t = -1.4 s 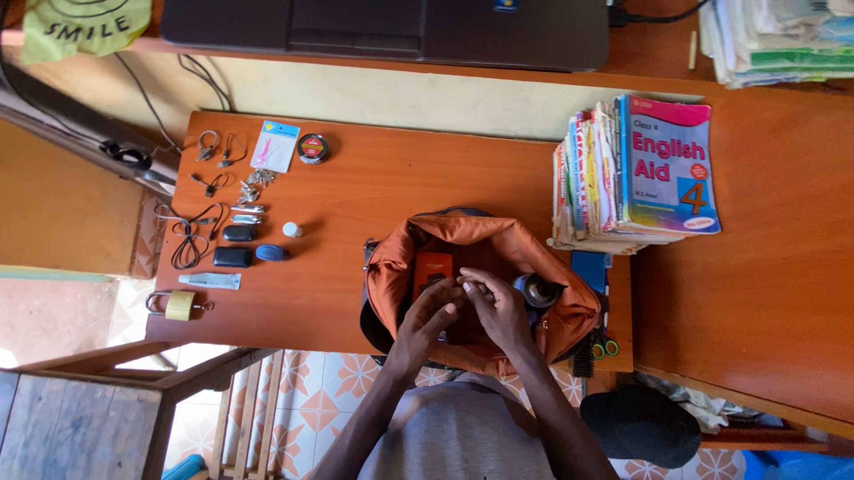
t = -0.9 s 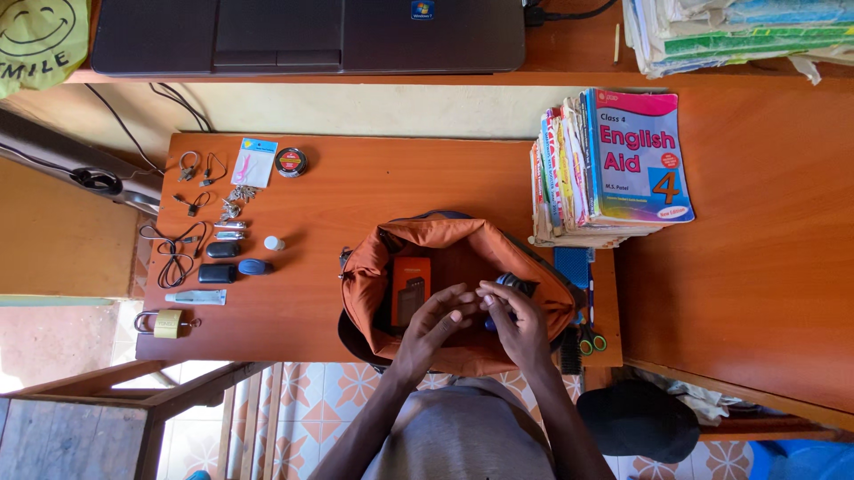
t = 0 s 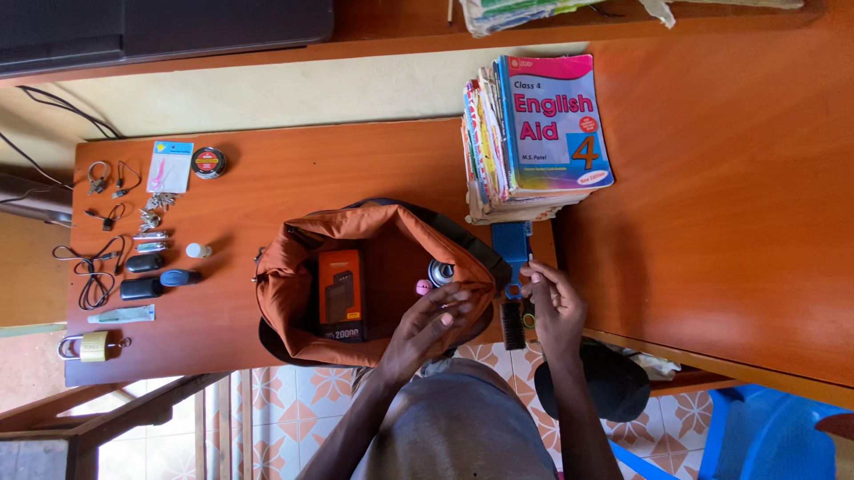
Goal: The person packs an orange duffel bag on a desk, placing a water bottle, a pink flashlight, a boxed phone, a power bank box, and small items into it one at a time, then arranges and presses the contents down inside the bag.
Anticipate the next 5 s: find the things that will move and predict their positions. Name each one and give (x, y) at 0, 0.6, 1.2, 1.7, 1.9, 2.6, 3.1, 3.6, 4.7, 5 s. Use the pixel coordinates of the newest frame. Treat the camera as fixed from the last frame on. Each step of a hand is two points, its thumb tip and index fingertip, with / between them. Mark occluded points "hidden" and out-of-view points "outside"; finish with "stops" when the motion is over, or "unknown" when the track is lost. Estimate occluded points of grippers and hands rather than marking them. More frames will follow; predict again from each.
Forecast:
green and black handled scissors: (528, 320) (535, 311) (533, 309) (532, 308) (536, 307) (549, 271) (396, 276) (318, 265) (285, 231) hidden
left hand: (449, 317)/(458, 286) (502, 347)/(504, 310) (512, 353)/(512, 317) (506, 352)/(509, 317) (505, 353)/(507, 318) (460, 331)/(472, 297) (389, 311)/(395, 269) (324, 296)/(322, 261) (299, 250)/(285, 222) (309, 244)/(301, 223)
right hand: (534, 279)/(531, 264) (533, 304)/(539, 290) (531, 314)/(540, 294) (537, 304)/(540, 291) (540, 304)/(543, 290) (579, 275)/(591, 268) (428, 269)/(430, 257) (344, 255)/(345, 244) (304, 227)/(297, 209) (308, 238)/(292, 223)

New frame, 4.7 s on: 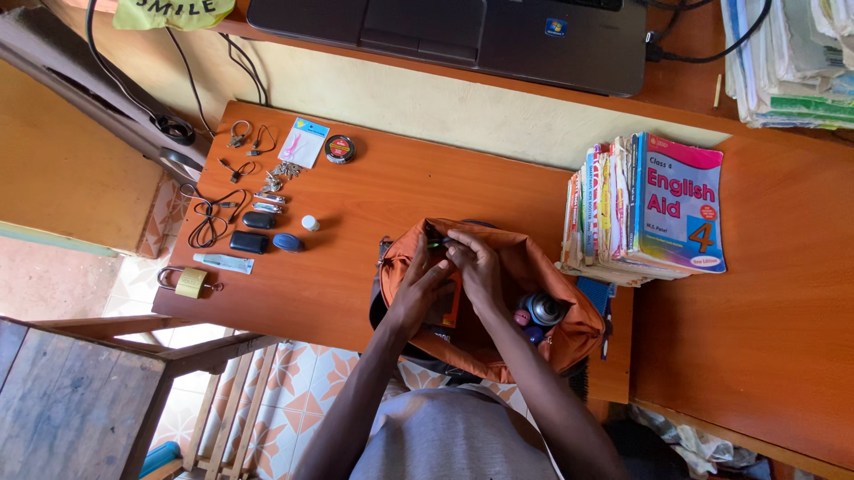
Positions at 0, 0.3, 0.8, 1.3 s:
left hand: (444, 261)/(424, 232) (449, 258)/(431, 236) (447, 272)/(429, 251) (448, 283)/(427, 263)
right hand: (448, 242)/(444, 224) (449, 253)/(439, 236) (447, 260)/(434, 236) (453, 281)/(447, 251)

